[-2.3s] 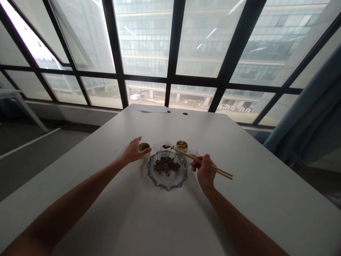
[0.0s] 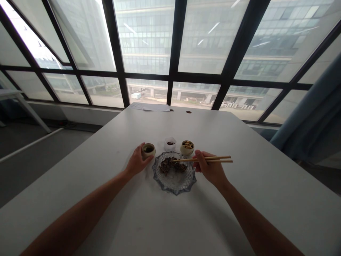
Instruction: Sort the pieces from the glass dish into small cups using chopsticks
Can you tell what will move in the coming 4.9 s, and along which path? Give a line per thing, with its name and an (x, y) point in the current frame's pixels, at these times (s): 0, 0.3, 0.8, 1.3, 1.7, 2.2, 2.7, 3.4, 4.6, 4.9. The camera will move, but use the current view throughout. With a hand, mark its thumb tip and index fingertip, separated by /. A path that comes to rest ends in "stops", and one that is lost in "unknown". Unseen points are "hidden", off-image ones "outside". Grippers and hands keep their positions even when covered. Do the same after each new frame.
wooden chopsticks: (202, 159) (202, 160) (204, 156) (211, 172) (215, 162) (223, 150) (207, 161) (209, 157) (206, 160) (208, 158)
left hand: (152, 156)/(145, 144) (151, 156)/(145, 144) (152, 156)/(144, 143) (152, 157)/(143, 141) (151, 156)/(143, 141) (168, 149)/(164, 135) (174, 148)/(176, 131) (174, 146)/(171, 133) (153, 156)/(147, 141) (153, 156)/(145, 142)
right hand: (195, 151)/(193, 160) (194, 151)/(192, 160) (205, 145)/(200, 155) (201, 163)/(194, 167) (209, 150)/(201, 158) (225, 139)/(212, 147) (203, 155)/(197, 157) (202, 146)/(199, 159) (197, 150)/(195, 160) (209, 147)/(203, 157)

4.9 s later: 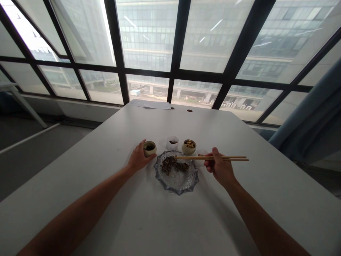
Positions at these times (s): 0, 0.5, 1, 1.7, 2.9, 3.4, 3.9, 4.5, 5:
wooden chopsticks: (212, 158) (217, 165) (207, 158) (220, 157) (203, 165) (195, 172) (197, 171) (209, 163) (199, 181)
left hand: (154, 154)/(146, 140) (154, 155)/(147, 141) (154, 154)/(145, 142) (173, 145)/(167, 131) (163, 144)/(159, 135) (151, 151)/(145, 140) (152, 151)/(145, 140) (152, 154)/(145, 140) (153, 155)/(146, 141)
right hand: (213, 147)/(206, 157) (214, 155)/(205, 161) (211, 145)/(207, 157) (227, 147)/(213, 152) (191, 158)/(192, 169) (185, 165)/(185, 170) (186, 165)/(186, 170) (205, 155)/(199, 161) (190, 180)/(187, 175)

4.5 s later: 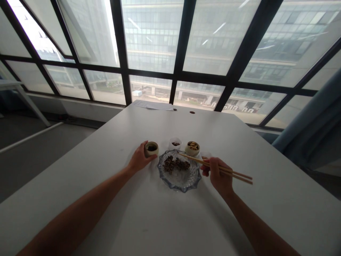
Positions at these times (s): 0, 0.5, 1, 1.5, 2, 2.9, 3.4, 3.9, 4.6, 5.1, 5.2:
wooden chopsticks: (215, 166) (204, 184) (197, 168) (199, 159) (201, 164) (202, 170) (211, 167) (208, 186) (195, 169) (192, 157) (185, 158)
right hand: (211, 158)/(203, 163) (195, 183)/(192, 178) (189, 160)/(184, 163) (192, 150)/(187, 156) (193, 155)/(191, 164) (192, 163)/(191, 171) (213, 156)/(205, 164) (199, 179)/(195, 178) (187, 158)/(181, 165) (185, 150)/(182, 156) (179, 153)/(176, 157)

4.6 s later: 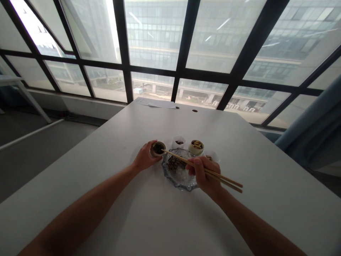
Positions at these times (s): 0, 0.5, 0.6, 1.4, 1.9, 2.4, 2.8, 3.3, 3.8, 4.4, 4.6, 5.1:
wooden chopsticks: (202, 169) (199, 156) (192, 157) (206, 171) (219, 167) (212, 166) (209, 166) (216, 162) (226, 163) (230, 164) (229, 164) (196, 167)
pale green ceramic cup of dark beans: (158, 149) (158, 148) (158, 150) (157, 149) (157, 149) (158, 149) (158, 149) (157, 148) (156, 146) (154, 144) (155, 145) (159, 148)
left hand: (162, 157)/(157, 141) (161, 156)/(158, 142) (161, 156)/(158, 141) (162, 155)/(156, 142) (162, 155)/(157, 142) (162, 155)/(157, 142) (162, 155)/(156, 141) (161, 154)/(155, 139) (174, 145)/(170, 132) (182, 146)/(180, 131) (175, 149)/(171, 134) (164, 155)/(158, 138)
right hand: (194, 158)/(187, 164) (192, 150)/(187, 155) (185, 152)/(182, 156) (198, 160)/(194, 173) (207, 157)/(207, 170) (202, 159)/(202, 170) (199, 159)/(199, 170) (220, 153)/(209, 160) (234, 155)/(218, 160) (239, 157)/(220, 160) (239, 157)/(220, 160) (189, 161)/(184, 164)

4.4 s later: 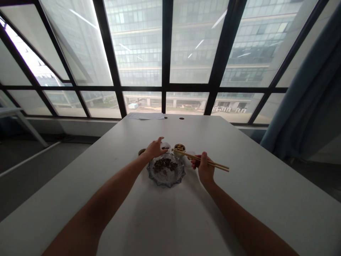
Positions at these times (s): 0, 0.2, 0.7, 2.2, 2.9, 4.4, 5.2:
wooden chopsticks: (201, 159) (200, 159) (170, 164) (192, 164) (190, 181) (196, 160) (186, 163)
left hand: (167, 150)/(164, 138) (160, 154)/(156, 141) (151, 160)/(145, 146) (149, 157)/(144, 147) (147, 156)/(142, 146) (168, 149)/(163, 138) (146, 157)/(142, 148)
right hand: (205, 152)/(196, 158) (205, 151)/(196, 157) (163, 160)/(163, 164) (193, 154)/(190, 163) (183, 180)/(180, 180) (189, 151)/(189, 163) (179, 157)/(180, 167)

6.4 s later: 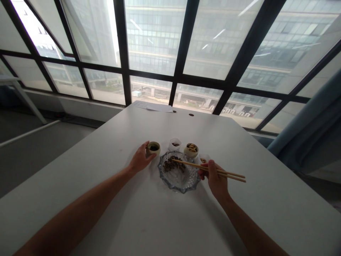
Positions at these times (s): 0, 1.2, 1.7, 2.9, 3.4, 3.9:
wooden chopsticks: (208, 169) (226, 166) (208, 163) (214, 163) (200, 150) (208, 164)
translucent plastic cup of red beans: (175, 144) (177, 143) (182, 142) (174, 145) stops
left hand: (155, 153)/(150, 142) (178, 147)/(176, 132) (181, 149)/(184, 134) (155, 154)/(149, 142) stops
right hand: (210, 161)/(201, 167) (231, 157)/(216, 160) (202, 161)/(198, 160) (218, 152)/(209, 160) (194, 143)/(191, 149) (197, 156)/(196, 167)

